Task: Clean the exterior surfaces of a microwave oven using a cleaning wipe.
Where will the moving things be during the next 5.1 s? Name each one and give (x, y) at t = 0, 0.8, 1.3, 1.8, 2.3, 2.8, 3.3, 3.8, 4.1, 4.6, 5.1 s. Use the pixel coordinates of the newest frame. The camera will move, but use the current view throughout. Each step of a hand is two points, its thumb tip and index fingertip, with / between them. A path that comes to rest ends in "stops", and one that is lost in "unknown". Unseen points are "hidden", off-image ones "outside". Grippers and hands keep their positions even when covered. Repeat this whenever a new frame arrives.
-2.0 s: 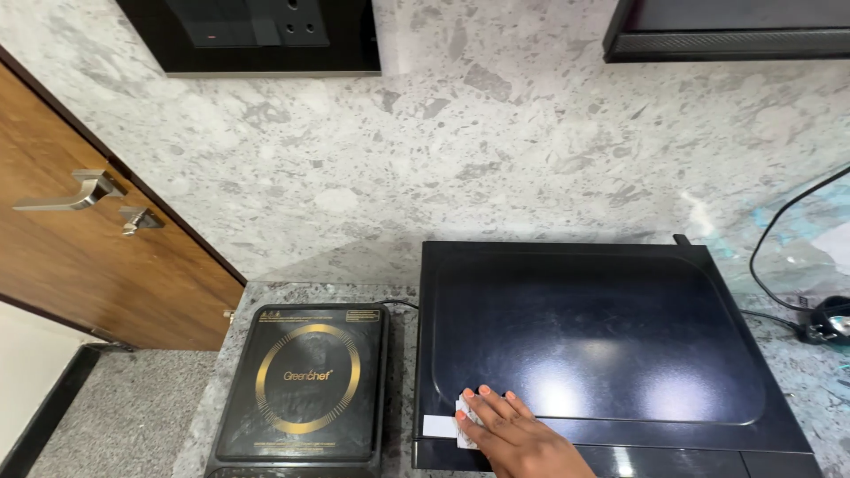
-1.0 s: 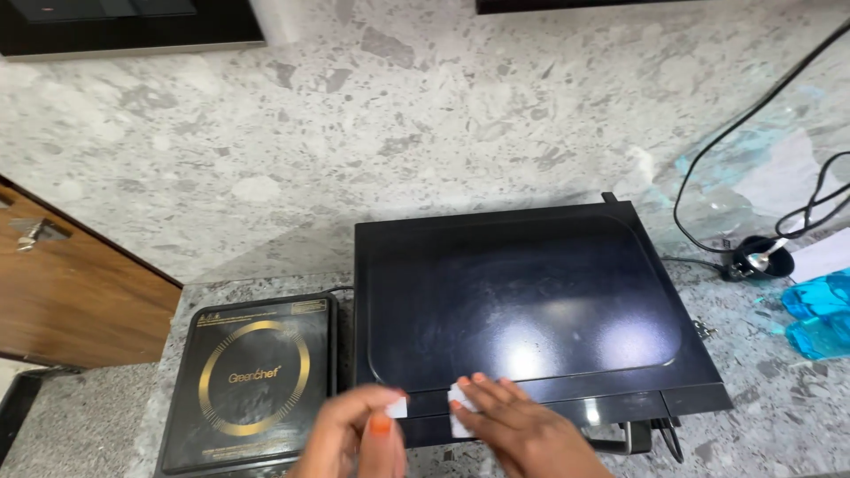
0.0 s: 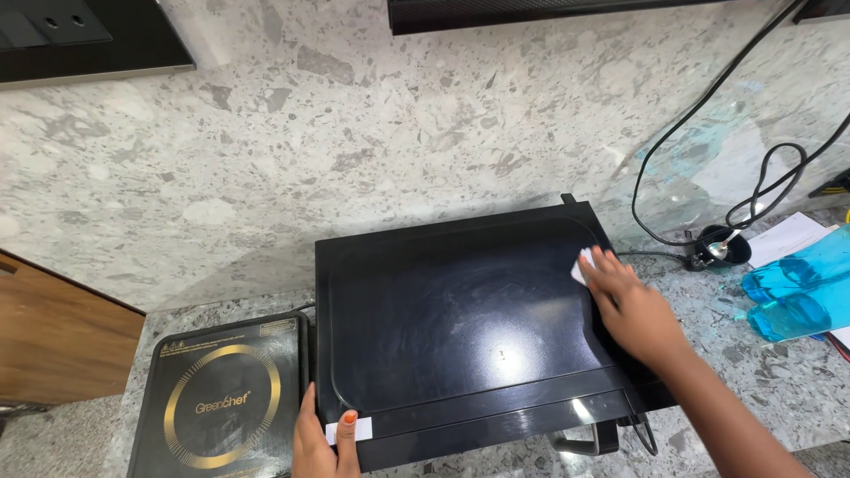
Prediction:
white folded cleaning wipe: (584, 267) (460, 228) (337, 260) (322, 415) (320, 401) (327, 393) (332, 353) (332, 373) (362, 384) (347, 394) (329, 285)
left hand: (347, 410)/(305, 390) (346, 409)/(305, 390) (343, 415)/(311, 387) (293, 439)/(319, 388) (291, 434)/(338, 406) (283, 456)/(283, 426) (324, 414)/(303, 388) (319, 415)/(319, 389) (394, 426)/(367, 385) (359, 423)/(353, 396) (317, 313)/(333, 285)
right hand: (596, 287)/(581, 256) (473, 241)/(456, 222) (351, 277)/(328, 259) (352, 433)/(319, 413) (346, 419)/(312, 403) (345, 417)/(324, 391) (347, 377)/(325, 359) (350, 389)/(329, 366) (434, 360)/(427, 342) (444, 383)/(452, 385) (441, 384)/(450, 388)

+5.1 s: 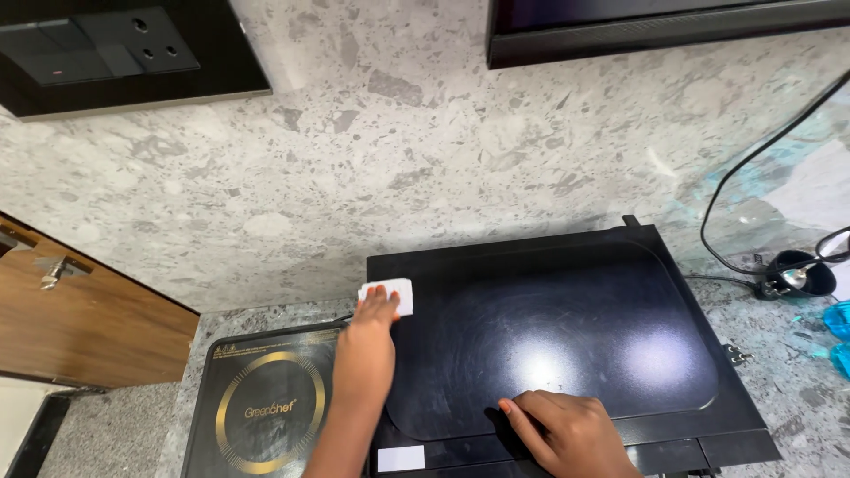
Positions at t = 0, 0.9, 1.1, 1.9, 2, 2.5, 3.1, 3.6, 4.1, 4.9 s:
white folded cleaning wipe: (389, 295) (393, 382) (395, 424) (413, 314) (409, 295) (402, 279) (448, 408) (446, 376) (432, 268) (454, 368)
left hand: (378, 323)/(393, 295) (372, 410)/(394, 381) (393, 454)/(397, 425) (407, 342)/(419, 315) (401, 320)/(416, 296) (394, 303)/(409, 284) (451, 435)/(451, 409) (452, 408)/(453, 382) (425, 287)/(440, 273) (450, 394)/(458, 369)
right hand: (509, 408)/(518, 412) (509, 405)/(524, 414) (507, 407)/(523, 414) (507, 402)/(526, 413) (508, 402)/(527, 414) (509, 400)/(532, 421) (508, 402)/(529, 414) (509, 412)/(529, 421) (518, 410)/(536, 422) (519, 407)/(543, 422)

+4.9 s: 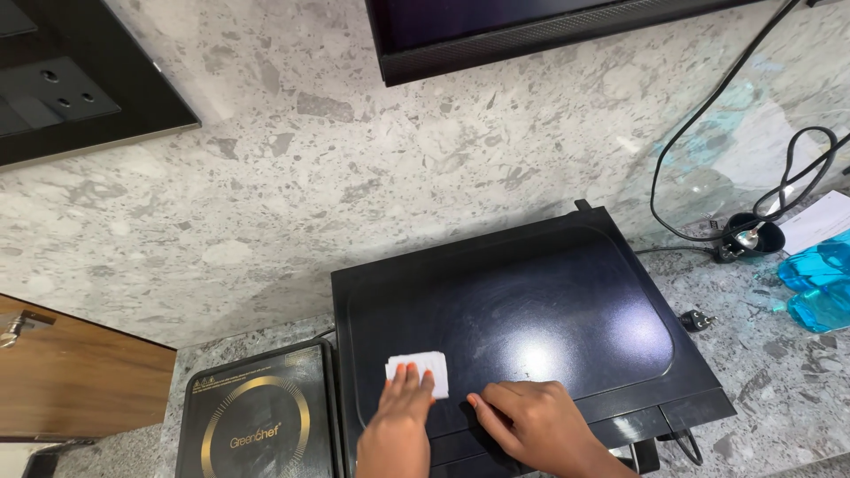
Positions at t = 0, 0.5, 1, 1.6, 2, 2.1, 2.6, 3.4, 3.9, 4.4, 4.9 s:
white folded cleaning wipe: (420, 372) (437, 459) (420, 459) (382, 459) outside outside outside outside outside outside (419, 468)
left hand: (417, 398)/(423, 373) (446, 462)/(441, 451) unknown
right hand: (475, 403)/(500, 414) (473, 400)/(497, 415) (473, 398)/(494, 412) (376, 474)/(373, 448) outside/(326, 469) outside/(323, 477) outside outside outside outside/(370, 471) outside/(397, 450)

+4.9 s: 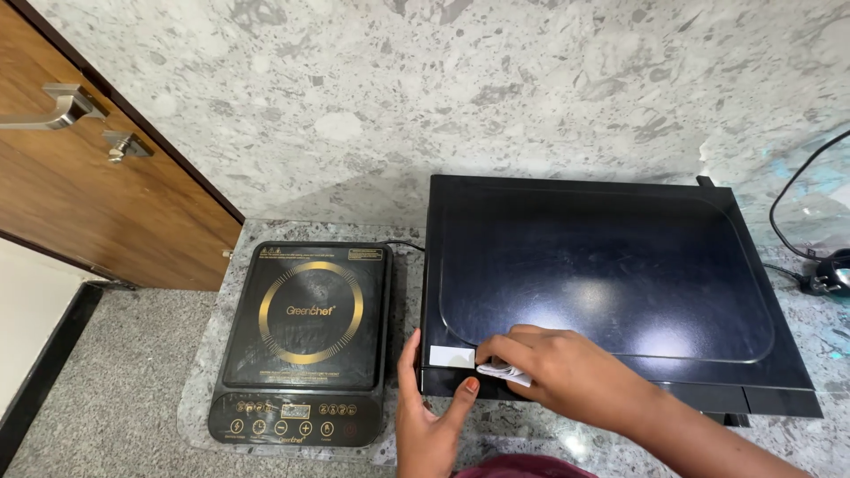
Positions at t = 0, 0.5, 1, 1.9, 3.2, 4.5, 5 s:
white folded cleaning wipe: (505, 373) (636, 364) outside (670, 449) (654, 427) (665, 433) hidden
black microwave door with handle: (664, 398) (664, 398) (664, 398) (664, 398) (664, 398) (618, 380) (570, 417)
left hand: (475, 375)/(418, 330) (480, 384)/(427, 330) (474, 387)/(421, 333) (476, 365)/(411, 324) (692, 309)/(696, 266) (698, 282)/(701, 248) (698, 277)/(700, 245)
right hand: (504, 385)/(485, 353) (609, 386)/(606, 353) (681, 476)/(694, 466) (665, 446)/(668, 428) (650, 431)/(650, 420) (648, 428)/(651, 422) unknown

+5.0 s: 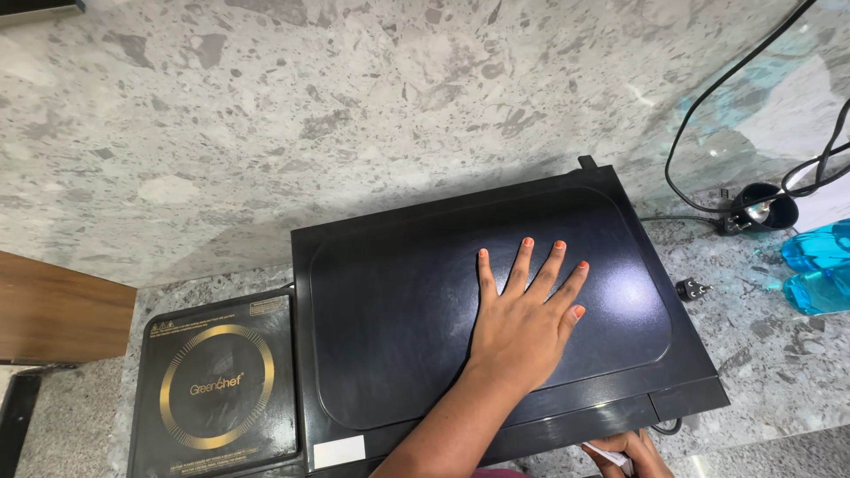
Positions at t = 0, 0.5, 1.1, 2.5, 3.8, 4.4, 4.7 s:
white folded cleaning wipe: hidden hidden (565, 434) outside (712, 402) (662, 379) (666, 359)
black microwave door with handle: (505, 451) (500, 460) outside outside outside outside outside
left hand: (584, 309)/(585, 266) (557, 318)/(566, 277) outside/(344, 428) outside/(337, 431) outside/(363, 440) outside/(360, 438) outside/(360, 435)

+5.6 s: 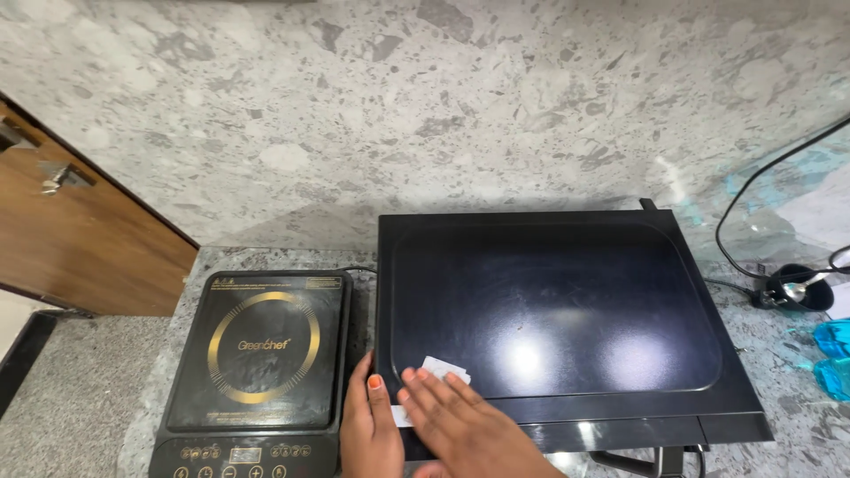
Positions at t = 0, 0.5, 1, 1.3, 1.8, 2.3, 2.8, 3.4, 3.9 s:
white folded cleaning wipe: (445, 372) (396, 254) (395, 359) (400, 337) (451, 225) (617, 222) (655, 250) (631, 251) (542, 261)
black microwave oven: (551, 320) (551, 320) (551, 320) (551, 320) (551, 320) (551, 320) (551, 320) (516, 331) (510, 333)
left hand: (373, 376)/(370, 354) (373, 373)/(370, 352) (366, 371)/(370, 349) (368, 371)/(370, 347) (365, 366)/(366, 342) (364, 363)/(367, 340) (394, 359)/(360, 333) (357, 386)/(333, 354) (341, 387)/(320, 356)
right hand: (417, 476)/(418, 386) (389, 277)/(396, 232) (398, 392)/(381, 345) (404, 390)/(388, 334) (437, 254)/(442, 215) (616, 238)/(614, 204) (646, 258)/(655, 227) (623, 267)/(629, 236) (495, 294)/(528, 247)

